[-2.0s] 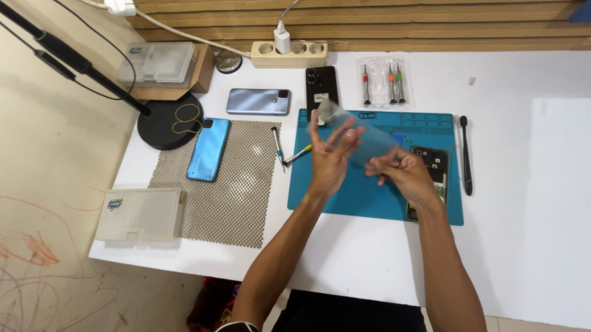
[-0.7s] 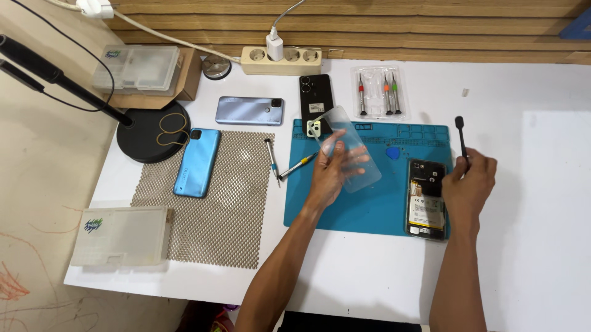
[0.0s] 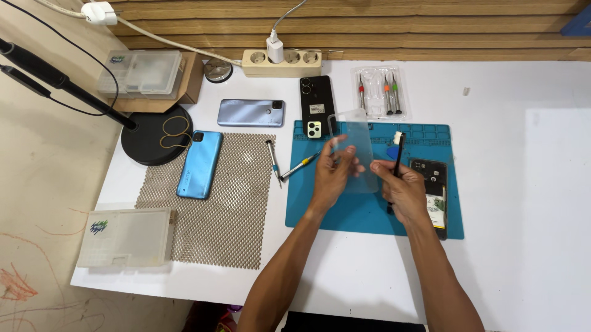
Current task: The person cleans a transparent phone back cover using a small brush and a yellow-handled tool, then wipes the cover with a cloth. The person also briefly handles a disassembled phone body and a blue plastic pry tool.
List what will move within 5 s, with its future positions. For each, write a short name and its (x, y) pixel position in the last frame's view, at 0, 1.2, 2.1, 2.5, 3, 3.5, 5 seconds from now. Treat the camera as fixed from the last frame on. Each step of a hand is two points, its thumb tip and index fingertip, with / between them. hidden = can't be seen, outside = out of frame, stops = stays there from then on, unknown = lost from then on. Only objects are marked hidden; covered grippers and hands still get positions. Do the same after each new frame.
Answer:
transparent phone back cover: (354, 152) (361, 164) (359, 157) (354, 152) (339, 144) (335, 144) (325, 144)
black toothbrush with white bristles: (395, 172) (366, 186) (371, 175) (371, 175) (367, 182) (373, 178) (346, 200)
left hand: (352, 150)/(348, 137) (325, 146)/(374, 146) (332, 149)/(368, 142) (323, 144)/(362, 136) (316, 143)/(343, 126) (319, 145)/(338, 123) (307, 147)/(318, 120)
right hand: (377, 165)/(372, 163) (358, 187)/(359, 180) (363, 175)/(363, 170) (367, 176)/(366, 168) (362, 180)/(361, 176) (366, 177)/(367, 175) (336, 197)/(335, 195)

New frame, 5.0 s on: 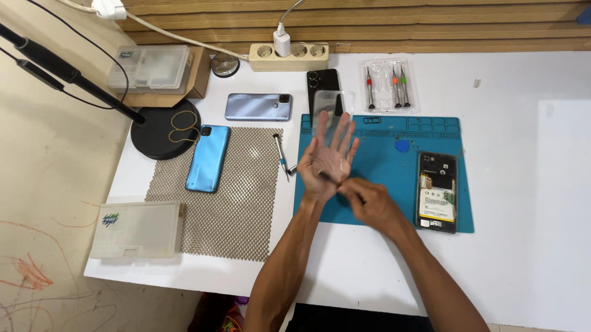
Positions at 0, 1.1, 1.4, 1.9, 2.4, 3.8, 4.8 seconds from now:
transparent phone back cover: (331, 136) (369, 149) (372, 159) (368, 168) (371, 171) (373, 184) (371, 185)
black toothbrush with white bristles: (353, 192) (385, 175) (393, 172) (408, 164) (393, 173) (416, 165) (415, 166)
left hand: (314, 139)/(325, 112) (345, 147)/(363, 126) (362, 164)/(373, 141) (365, 172)/(374, 147) (361, 174)/(371, 145) (368, 159)/(377, 154) (373, 158)/(374, 158)
right hand: (342, 190)/(341, 188) (373, 172)/(373, 170) (384, 166)/(381, 164) (397, 156)/(401, 160) (382, 169)/(385, 168) (396, 158)/(390, 158) (390, 160)/(388, 160)

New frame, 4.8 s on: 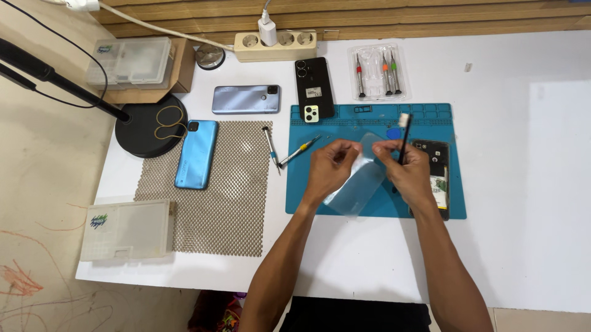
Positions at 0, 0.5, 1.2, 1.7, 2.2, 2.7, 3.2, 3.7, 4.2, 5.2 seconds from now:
transparent phone back cover: (358, 175) (375, 159) (380, 148) (380, 154) (389, 153) (387, 150) (380, 143) (344, 168) (350, 169) (345, 171)
black toothbrush with white bristles: (402, 154) (412, 127) (411, 117) (406, 115) (424, 104) (418, 104) (419, 109) (418, 121) (425, 128) (425, 121)
left hand: (359, 148)/(361, 148) (367, 136)/(368, 127) (366, 120)/(368, 101) (363, 105)/(365, 121) (370, 114)/(374, 106) (364, 103)/(370, 112) (365, 109)/(372, 97) (348, 133)/(346, 126) (308, 145)/(307, 137) (334, 153)/(337, 143)
right hand: (376, 149)/(374, 149) (382, 128)/(387, 117) (381, 122)/(384, 106) (379, 117)/(377, 113) (402, 104)/(391, 109) (393, 101)/(388, 107) (408, 98)/(404, 103) (407, 117)/(403, 118) (420, 121)/(437, 108) (338, 161)/(349, 136)

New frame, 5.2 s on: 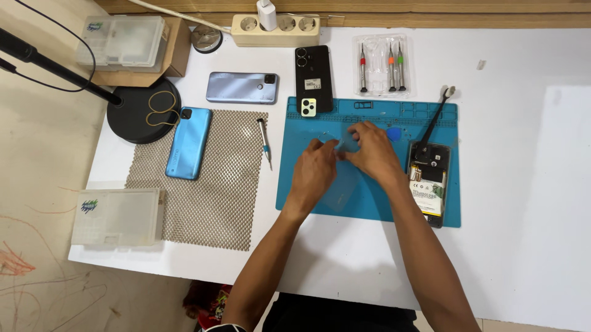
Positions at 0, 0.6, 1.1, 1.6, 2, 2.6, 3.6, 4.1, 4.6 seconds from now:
right hand: (337, 159)/(350, 133) (348, 160)/(350, 134) (348, 160)/(349, 134) (345, 163)/(351, 135) (347, 162)/(351, 132) (347, 161)/(349, 132) (345, 163)/(347, 134) (342, 160)/(349, 134) (345, 162)/(344, 144)

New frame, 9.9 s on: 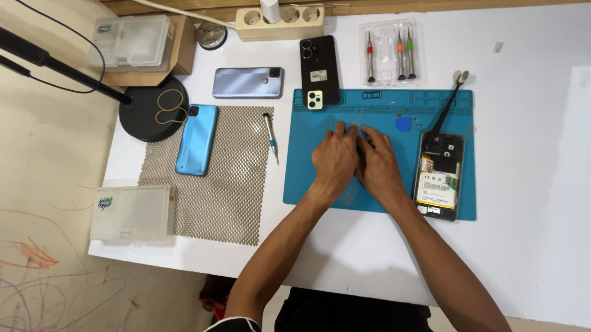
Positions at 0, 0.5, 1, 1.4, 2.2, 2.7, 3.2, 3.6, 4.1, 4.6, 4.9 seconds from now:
left hand: (349, 142)/(350, 130) (349, 141)/(349, 130) (349, 144)/(349, 136) (350, 141)/(349, 137) (351, 142)/(348, 138) (351, 141)/(349, 137) (349, 147)/(348, 140) (348, 148)/(348, 138) (350, 142)/(347, 138) (348, 153)/(348, 141) (343, 155)/(345, 144)

